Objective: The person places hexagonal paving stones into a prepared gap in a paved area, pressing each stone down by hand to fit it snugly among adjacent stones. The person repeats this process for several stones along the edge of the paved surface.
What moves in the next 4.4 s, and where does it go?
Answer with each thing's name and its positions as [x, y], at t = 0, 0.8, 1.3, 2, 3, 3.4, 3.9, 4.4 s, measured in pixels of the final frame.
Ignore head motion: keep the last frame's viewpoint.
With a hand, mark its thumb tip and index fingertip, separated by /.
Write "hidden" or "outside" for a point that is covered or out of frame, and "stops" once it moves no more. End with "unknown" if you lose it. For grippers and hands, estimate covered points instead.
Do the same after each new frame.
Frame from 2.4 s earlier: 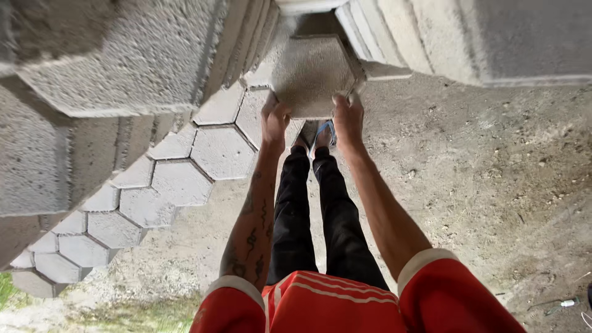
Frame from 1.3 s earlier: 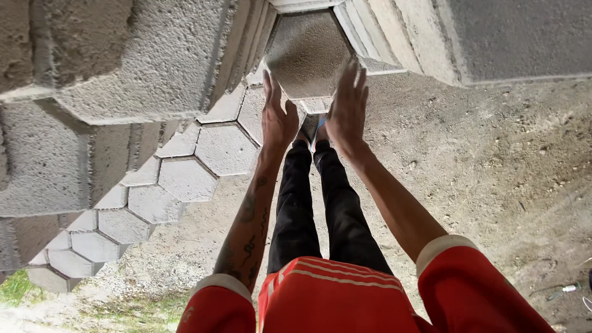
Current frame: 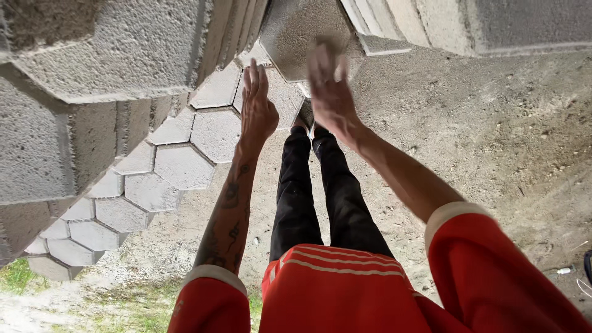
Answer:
left hand: [259, 106]/[260, 65] [296, 88]/[255, 75] [332, 93]/[316, 62] [305, 83]/[271, 67] [315, 81]/[278, 61] [298, 74]/[283, 48] [278, 97]/[289, 57] [329, 56]/[311, 16]
right hand: [330, 83]/[307, 48] [359, 100]/[349, 70] [352, 88]/[344, 60] [354, 88]/[338, 57] [354, 91]/[339, 57] [334, 78]/[333, 51] [315, 76]/[324, 46] [338, 105]/[349, 83]

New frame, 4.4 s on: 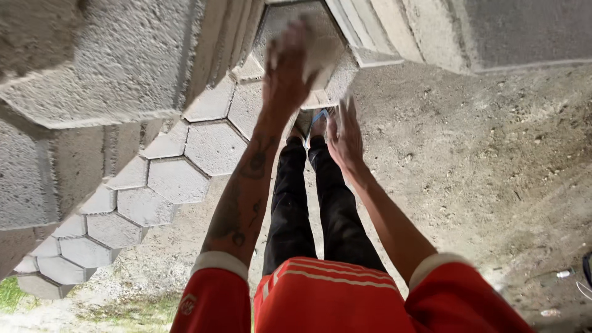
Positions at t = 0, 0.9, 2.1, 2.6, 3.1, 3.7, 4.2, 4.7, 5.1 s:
left hand: [322, 70]/[302, 32] [332, 76]/[321, 36] [260, 140]/[255, 148] unknown
right hand: [332, 117]/[342, 96] [327, 104]/[341, 77] [337, 117]/[344, 118] unknown

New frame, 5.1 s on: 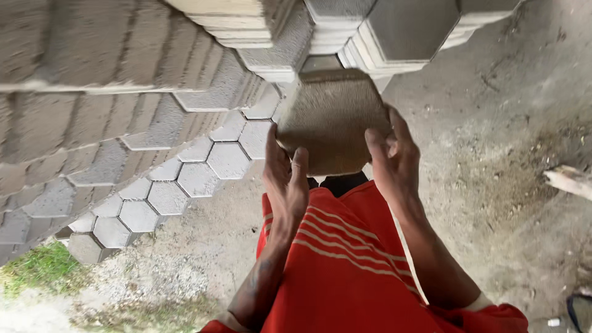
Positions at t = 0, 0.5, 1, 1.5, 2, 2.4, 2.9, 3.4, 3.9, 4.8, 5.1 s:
hexagonal concrete paving stone: [333, 123] [331, 106] [323, 87] [323, 78] stops
left hand: [299, 152]/[273, 129] [312, 119]/[301, 106] [308, 98]/[297, 87] [308, 101]/[309, 98] [308, 96]/[307, 94] [306, 104]/[302, 89] [337, 116]/[329, 96] [308, 111]/[297, 101] [318, 96]/[299, 87] [315, 94]/[299, 86] [304, 113]/[291, 109]
right hand: [370, 126]/[388, 103] [346, 103]/[355, 95] [339, 89]/[346, 79] [336, 84]/[338, 82] [344, 88]/[342, 93] [326, 102]/[332, 82] [337, 124]/[352, 114] [325, 115]/[319, 94] [344, 118]/[354, 96] [342, 113]/[350, 106] [321, 100]/[323, 83]

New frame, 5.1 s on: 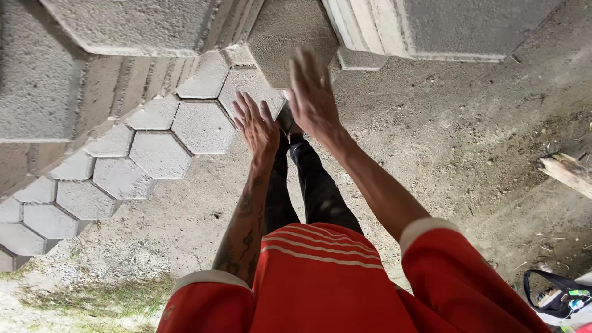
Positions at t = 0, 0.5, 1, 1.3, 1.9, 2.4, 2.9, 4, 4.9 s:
left hand: [261, 105]/[244, 92] [331, 91]/[319, 52] [259, 107]/[243, 101] [279, 94]/[264, 67] [257, 105]/[241, 116] [240, 96]/[238, 86] [331, 63]/[318, 26] [289, 90]/[272, 63] [263, 109]/[249, 104]
right hand: [290, 86]/[294, 57] [322, 116]/[340, 107] [291, 86]/[293, 57] [295, 85]/[323, 64] [322, 109]/[333, 89] [259, 71]/[253, 39] [311, 114]/[328, 99] [299, 106]/[325, 83] [293, 84]/[297, 56]

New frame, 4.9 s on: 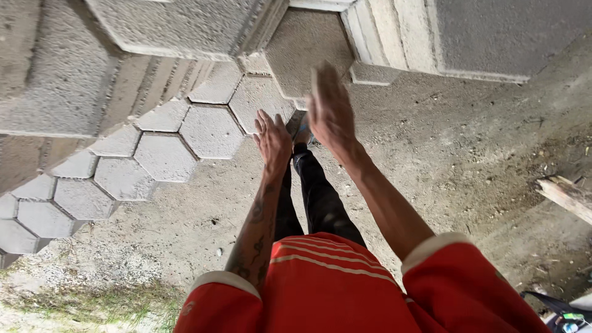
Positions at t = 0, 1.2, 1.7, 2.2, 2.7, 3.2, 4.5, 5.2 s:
hexagonal concrete paving stone: hidden hidden hidden hidden hidden hidden [345, 266] [303, 89]
left hand: [276, 117]/[261, 112] [318, 114]/[305, 87] [285, 138]/[281, 111] [270, 168]/[263, 143] unknown
right hand: [309, 94]/[315, 67] [324, 110]/[335, 77] [328, 140]/[342, 114] [317, 183]/[329, 146] unknown

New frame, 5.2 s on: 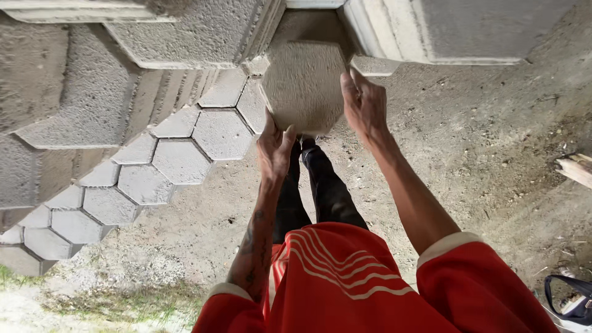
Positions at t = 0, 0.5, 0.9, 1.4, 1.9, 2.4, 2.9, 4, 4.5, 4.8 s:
hexagonal concrete paving stone: [305, 88] [309, 83] [315, 50] [314, 52] stops
left hand: [294, 128]/[268, 111] [280, 103]/[270, 89] [289, 79]/[282, 68] [297, 78]/[275, 63] [276, 96]/[274, 80] [335, 125]/[321, 93] [278, 115]/[261, 97] [294, 102]/[277, 74] [289, 90]/[260, 85] [279, 113]/[262, 95]
right hand: [344, 73]/[347, 67] [336, 90]/[350, 99] [343, 64]/[351, 60] [347, 61]/[361, 69] [307, 105]/[337, 73] [342, 133]/[353, 120] [310, 118]/[324, 86] [332, 94]/[358, 73] [347, 115]/[352, 100] [304, 84]/[312, 52]

